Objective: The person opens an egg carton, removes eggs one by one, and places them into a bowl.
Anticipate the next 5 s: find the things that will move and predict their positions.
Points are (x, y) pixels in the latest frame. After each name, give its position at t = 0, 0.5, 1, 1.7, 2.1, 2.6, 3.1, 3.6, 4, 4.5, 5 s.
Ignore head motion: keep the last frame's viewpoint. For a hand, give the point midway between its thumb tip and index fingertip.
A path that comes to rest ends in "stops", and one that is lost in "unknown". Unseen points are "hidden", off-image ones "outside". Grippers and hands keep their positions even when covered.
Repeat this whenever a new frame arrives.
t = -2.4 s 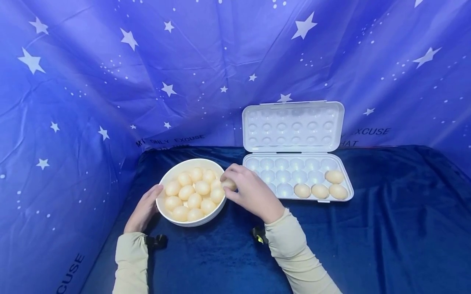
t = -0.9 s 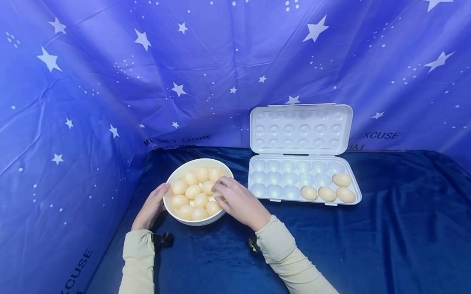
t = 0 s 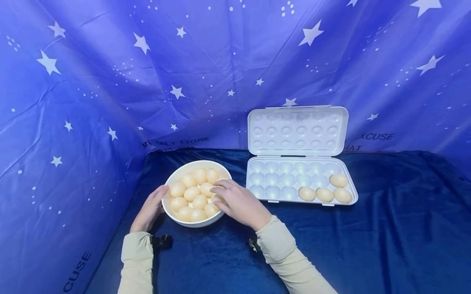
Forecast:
beige egg: (307, 194) (307, 194) (305, 192) (304, 189) (290, 176) (249, 172) (220, 180) (215, 187) (216, 187) (222, 187) (222, 187)
right hand: (218, 197) (262, 185) (306, 191) (308, 191) (293, 177) (254, 171) (222, 179) (215, 188) (216, 187) (230, 183) (274, 182)

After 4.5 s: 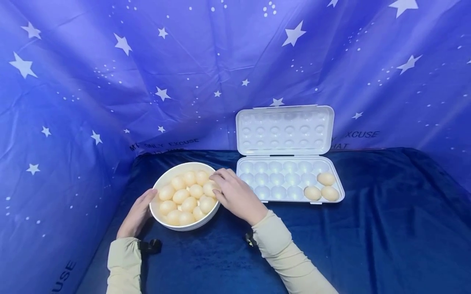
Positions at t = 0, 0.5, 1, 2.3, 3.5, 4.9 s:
beige egg: (313, 193) (313, 193) hidden (312, 187) (225, 182) (194, 193)
right hand: (218, 184) (261, 182) (294, 187) (315, 187) (223, 183) (195, 197)

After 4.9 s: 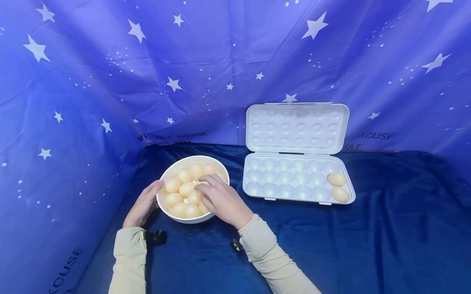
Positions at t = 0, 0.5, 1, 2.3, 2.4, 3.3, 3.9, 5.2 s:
beige egg: (336, 179) (336, 179) (336, 179) (334, 177) (333, 178) (299, 164) (241, 173) (199, 201)
right hand: (204, 192) (246, 173) (290, 166) (339, 176) (339, 176) (300, 163) (242, 174) (200, 201)

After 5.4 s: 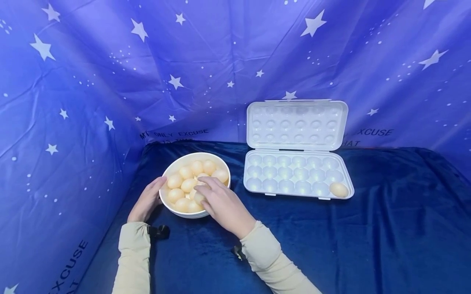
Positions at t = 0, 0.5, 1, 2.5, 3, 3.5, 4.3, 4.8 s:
beige egg: (339, 190) (339, 190) (339, 190) (336, 176) (286, 165) (236, 170) (210, 180) (210, 180)
right hand: (203, 195) (231, 189) (292, 174) (336, 174) (287, 164) (237, 169) (212, 181) (213, 180)

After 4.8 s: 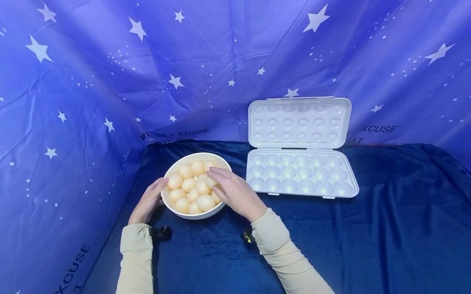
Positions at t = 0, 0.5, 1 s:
left hand: (175, 180) (169, 173) (176, 163)
right hand: (215, 181) (217, 180) (249, 170)

